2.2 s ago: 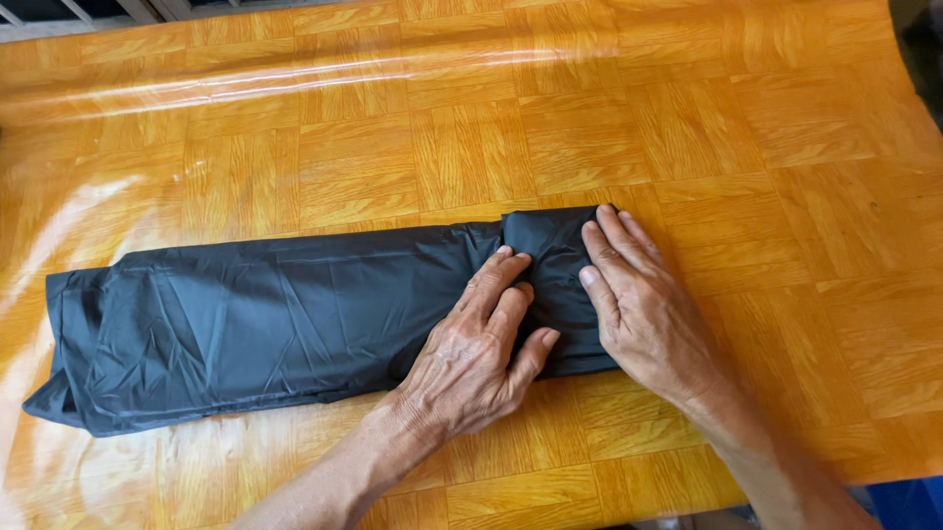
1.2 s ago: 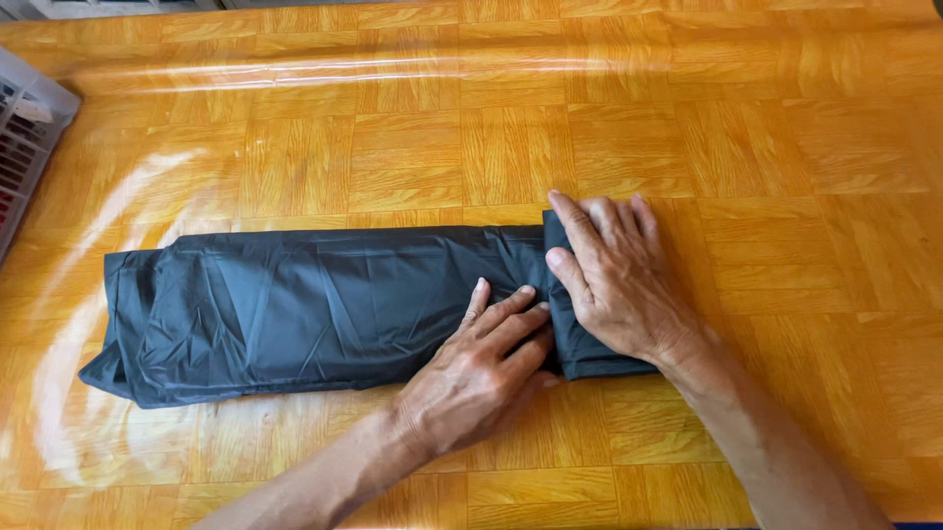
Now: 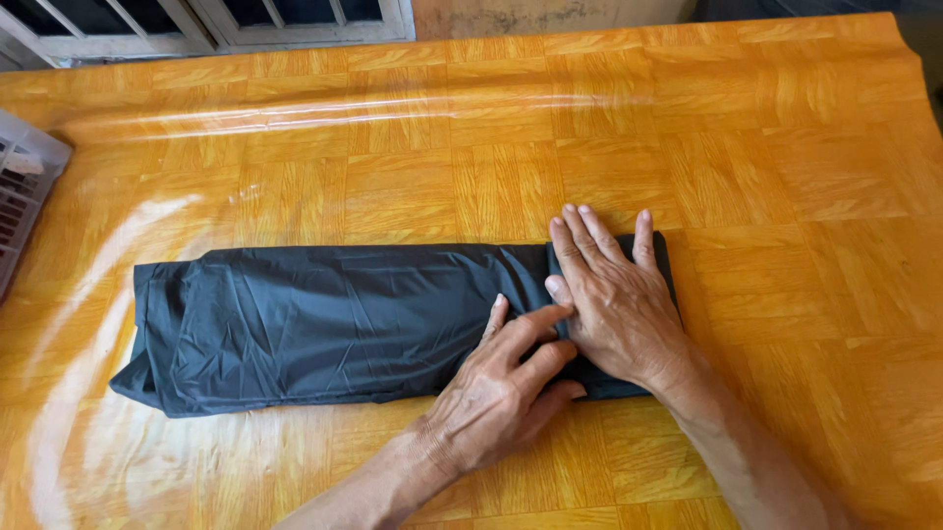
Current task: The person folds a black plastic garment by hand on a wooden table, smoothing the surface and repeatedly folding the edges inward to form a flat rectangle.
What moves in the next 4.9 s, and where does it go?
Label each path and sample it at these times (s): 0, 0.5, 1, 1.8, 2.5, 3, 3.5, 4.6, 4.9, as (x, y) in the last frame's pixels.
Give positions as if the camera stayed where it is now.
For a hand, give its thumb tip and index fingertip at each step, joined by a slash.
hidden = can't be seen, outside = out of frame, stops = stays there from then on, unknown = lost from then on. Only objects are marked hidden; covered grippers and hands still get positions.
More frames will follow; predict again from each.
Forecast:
left hand: (578, 393)/(575, 365) (588, 387)/(561, 379) (586, 386)/(559, 383) (578, 378)/(568, 354) (558, 401)/(548, 296) (576, 365)/(568, 266) (581, 371)/(582, 278) (579, 370)/(575, 276) (579, 361)/(575, 276)
right hand: (556, 292)/(556, 231) (591, 287)/(577, 214) (647, 221)/(628, 206) (566, 288)/(553, 231) (557, 290)/(548, 236) (559, 289)/(546, 233) (660, 226)/(649, 208) (579, 282)/(598, 217) (571, 288)/(590, 215)

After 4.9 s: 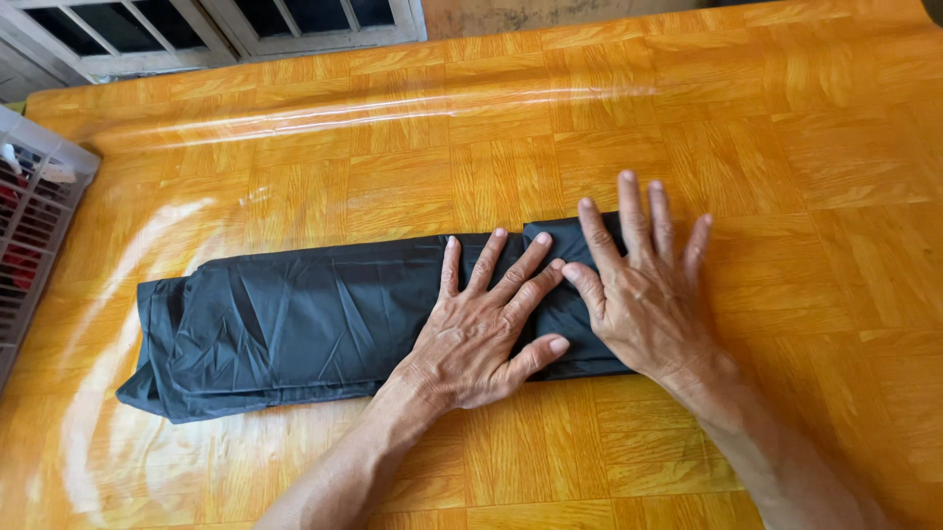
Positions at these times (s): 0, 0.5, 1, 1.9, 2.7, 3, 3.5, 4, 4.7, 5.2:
left hand: (567, 354)/(566, 270) (568, 351)/(557, 259) (564, 351)/(549, 260) (557, 344)/(544, 262) (568, 354)/(540, 257) (568, 357)/(548, 261) (568, 355)/(548, 261) (566, 355)/(536, 250) (562, 358)/(535, 256) (555, 365)/(512, 246)
right hand: (564, 282)/(582, 209) (545, 336)/(554, 236) (590, 258)/(626, 197) (600, 185)/(621, 202) (566, 237)/(557, 229) (552, 254)/(560, 210) (538, 284)/(560, 216) (539, 297)/(539, 238) (538, 314)/(546, 236) (528, 341)/(532, 252)

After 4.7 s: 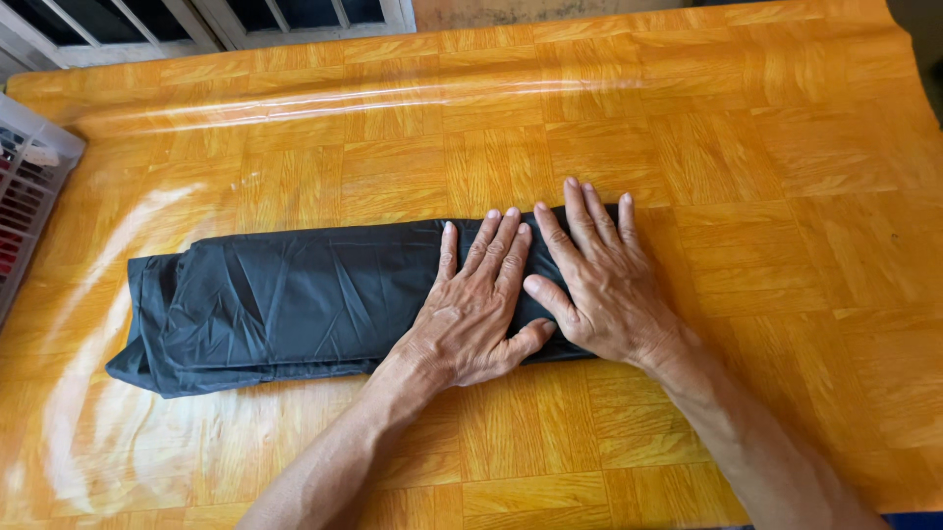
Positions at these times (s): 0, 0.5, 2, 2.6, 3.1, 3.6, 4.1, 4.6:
black plastic garment: (383, 297) (387, 299) (404, 297) (398, 305) (402, 287) (491, 290) (486, 299) (488, 300)
left hand: (555, 334)/(529, 236) (549, 342)/(506, 226) (420, 282)/(353, 249) (322, 330)/(316, 321) (350, 304)/(321, 304) (358, 365)/(397, 271) (368, 380)/(431, 309) (494, 323)/(466, 288)
right hand: (531, 293)/(539, 217) (522, 320)/(526, 233) (515, 333)/(527, 231) (515, 333)/(528, 233) (513, 332)/(529, 233) (510, 335)/(522, 236) (520, 335)/(517, 244) (538, 313)/(524, 219)

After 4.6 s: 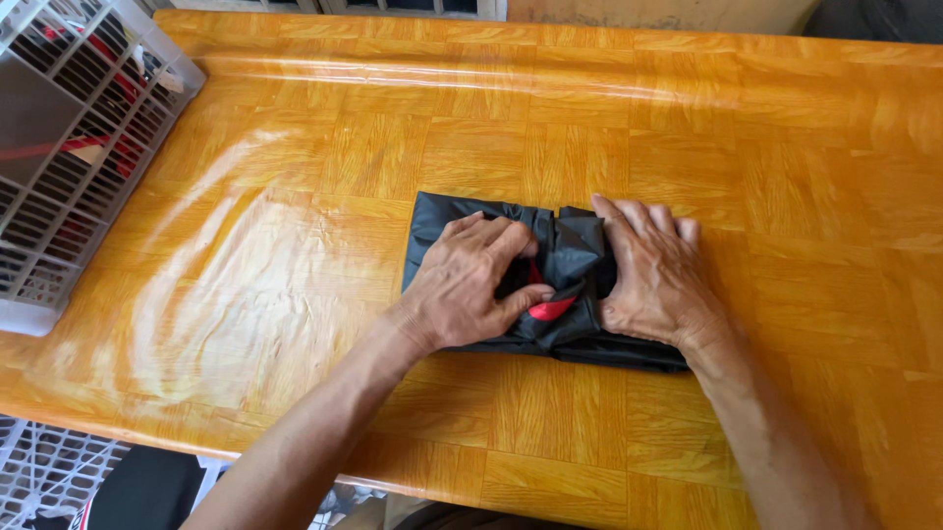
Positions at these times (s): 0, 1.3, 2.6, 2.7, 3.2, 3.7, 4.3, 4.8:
left hand: (550, 303)/(529, 265) (594, 345)/(599, 271) (583, 427)/(564, 215) (579, 426)/(565, 218) (586, 332)/(587, 234) (540, 343)/(574, 223) (588, 341)/(578, 244) (592, 345)/(578, 243)
right hand: (590, 307)/(595, 214) (594, 325)/(634, 177) (599, 262)/(608, 212) (589, 265)/(600, 217) (577, 259)/(589, 219) (585, 256)/(588, 218) (580, 269)/(614, 221) (577, 280)/(616, 216)

